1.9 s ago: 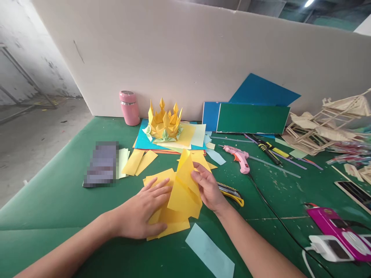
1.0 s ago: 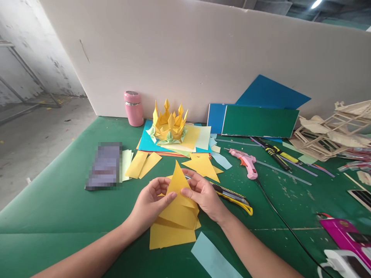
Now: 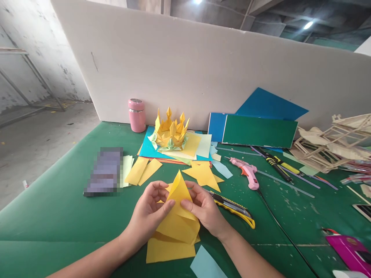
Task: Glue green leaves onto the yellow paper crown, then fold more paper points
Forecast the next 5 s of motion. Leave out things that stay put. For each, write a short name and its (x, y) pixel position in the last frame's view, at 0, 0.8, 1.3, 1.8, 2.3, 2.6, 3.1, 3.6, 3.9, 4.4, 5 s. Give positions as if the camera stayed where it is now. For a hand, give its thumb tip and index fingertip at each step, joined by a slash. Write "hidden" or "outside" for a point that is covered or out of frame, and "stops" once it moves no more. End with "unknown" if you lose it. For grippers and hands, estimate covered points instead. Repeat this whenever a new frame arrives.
yellow paper sheet folded into a triangle: (179, 208) (185, 214) (185, 213) (184, 213) (183, 214) (183, 214) (183, 214) (183, 216) (185, 216) (184, 219) (187, 222)
left hand: (177, 200)/(168, 190) (180, 210)/(169, 200) (178, 208)/(170, 200) (175, 206)/(169, 203) (174, 206)/(169, 201) (173, 206)/(168, 202) (174, 209)/(170, 203) (169, 209)/(182, 210) (173, 213)/(186, 205) (175, 208)/(184, 209) (176, 212)/(187, 206)
right hand: (182, 200)/(179, 187) (184, 199)/(184, 204) (185, 198)/(185, 203) (184, 198)/(186, 203) (181, 201)/(185, 202) (182, 200)/(180, 197) (182, 199)/(183, 199) (183, 199)/(186, 202) (185, 195)/(188, 201) (184, 197)/(189, 204) (186, 192)/(187, 199)

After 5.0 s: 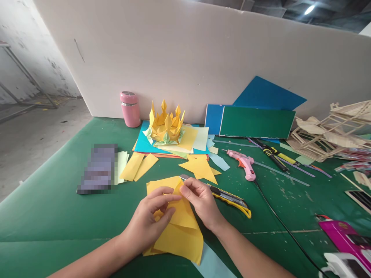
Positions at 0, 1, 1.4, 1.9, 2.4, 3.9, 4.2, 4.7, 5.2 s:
yellow paper sheet folded into a triangle: (182, 216) (181, 223) (176, 209) (167, 206) (166, 206) (170, 205) (170, 200) (178, 188) (192, 181)
left hand: (171, 207)/(182, 200) (170, 210)/(186, 203) (168, 200)/(177, 190) (160, 192)/(167, 185) (159, 194)/(167, 185) (152, 196)/(165, 185) (156, 183)/(160, 188) (150, 174)/(150, 179) (156, 176)/(158, 176)
right hand: (180, 186)/(182, 193) (186, 182)/(186, 189) (183, 186)/(180, 179) (177, 196)/(166, 191) (176, 198)/(166, 193) (179, 199)/(178, 196) (186, 191)/(185, 198) (200, 181)/(201, 186) (189, 187)/(191, 181)

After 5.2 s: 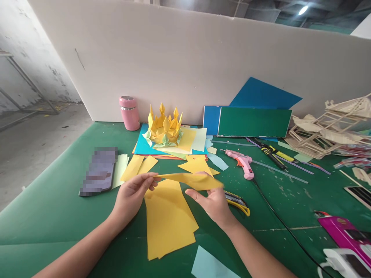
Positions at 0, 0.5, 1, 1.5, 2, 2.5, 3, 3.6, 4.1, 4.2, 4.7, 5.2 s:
yellow paper sheet folded into a triangle: (190, 181) (204, 181) (170, 213) (168, 201) (170, 193) (170, 193) (171, 193) (170, 193) (171, 192) (171, 192) (170, 190) (170, 189)
left hand: (155, 177)/(157, 178) (142, 174)/(146, 176) (166, 202)/(171, 196) (163, 196)/(170, 203) (163, 198)/(167, 190) (159, 197)/(170, 201) (160, 200)/(172, 202) (159, 196)/(171, 202) (157, 200)/(171, 203) (157, 200)/(171, 202) (157, 201)/(168, 208) (160, 201)/(168, 210)
right hand: (188, 187)/(189, 181) (197, 183)/(195, 183) (186, 204)/(173, 207) (180, 205)/(178, 211) (174, 193)/(182, 199) (174, 192)/(176, 186) (174, 193)/(176, 188) (185, 198)/(171, 204) (182, 201)/(171, 205) (182, 201)/(172, 205) (170, 212)/(159, 211) (164, 218)/(149, 218)

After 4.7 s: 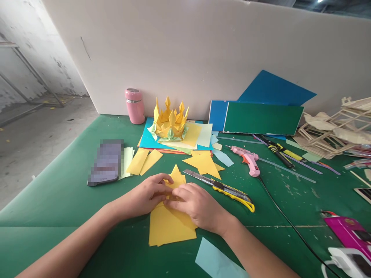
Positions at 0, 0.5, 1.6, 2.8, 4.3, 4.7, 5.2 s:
yellow and black utility knife: (221, 188) (221, 188) (217, 185) (219, 189) (210, 195) (204, 196) (195, 199)
left hand: (162, 193)/(173, 200) (165, 193)/(173, 202) (164, 197)/(175, 194) (167, 194)/(179, 193) (165, 189)/(175, 194) stops
right hand: (175, 203)/(164, 202) (169, 209)/(154, 208) (213, 180)/(205, 186) (200, 191)/(190, 186) (193, 198)/(186, 195) (187, 200)/(181, 198) (184, 202)/(177, 199)

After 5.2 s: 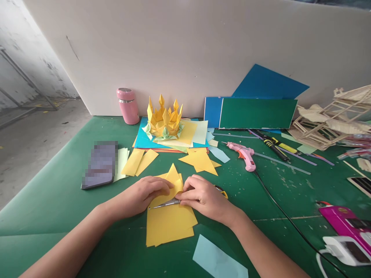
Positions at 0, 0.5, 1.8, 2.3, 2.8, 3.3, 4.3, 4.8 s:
yellow paper sheet folded into a triangle: (173, 185) (172, 187) (168, 177) (199, 160) (203, 155) stops
yellow and black utility knife: (191, 198) (198, 199) (193, 196) (193, 196) (194, 196) (204, 185) (220, 182) (220, 182)
yellow paper sheet: (171, 216) (171, 216) (171, 216) (171, 216) (171, 216) (171, 216) (178, 196) (173, 192)
small yellow paper strip: hidden hidden (152, 181) (139, 158) (134, 160) stops
left hand: (161, 190)/(169, 195) (164, 199)/(170, 192) (156, 183)/(160, 179) (132, 167)/(143, 166) (161, 183)/(161, 173) (159, 184)/(160, 175) (160, 176)/(152, 163) (158, 169)/(148, 171)
right hand: (180, 202)/(173, 198) (187, 195)/(184, 199) (183, 180)/(172, 172) (216, 159)/(204, 155) (182, 184)/(176, 181) (202, 189)/(199, 183) (185, 176)/(184, 176) (185, 177)/(189, 180)

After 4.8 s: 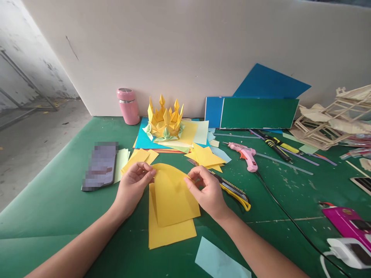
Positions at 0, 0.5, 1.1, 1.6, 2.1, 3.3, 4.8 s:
yellow paper sheet: (175, 195) (171, 191) (172, 191) (180, 192) (183, 193) (182, 194) (180, 200)
left hand: (159, 170)/(149, 172) (161, 173)/(163, 166) (174, 184)/(165, 180) (175, 187)/(165, 176) (178, 189)/(167, 179) (179, 190)/(170, 192) (178, 191)/(173, 192)
right hand: (187, 178)/(190, 181) (176, 193)/(177, 193) (170, 194)/(173, 190) (179, 182)/(175, 179) (179, 184)/(175, 185) (181, 181)/(178, 183) (190, 171)/(190, 177)

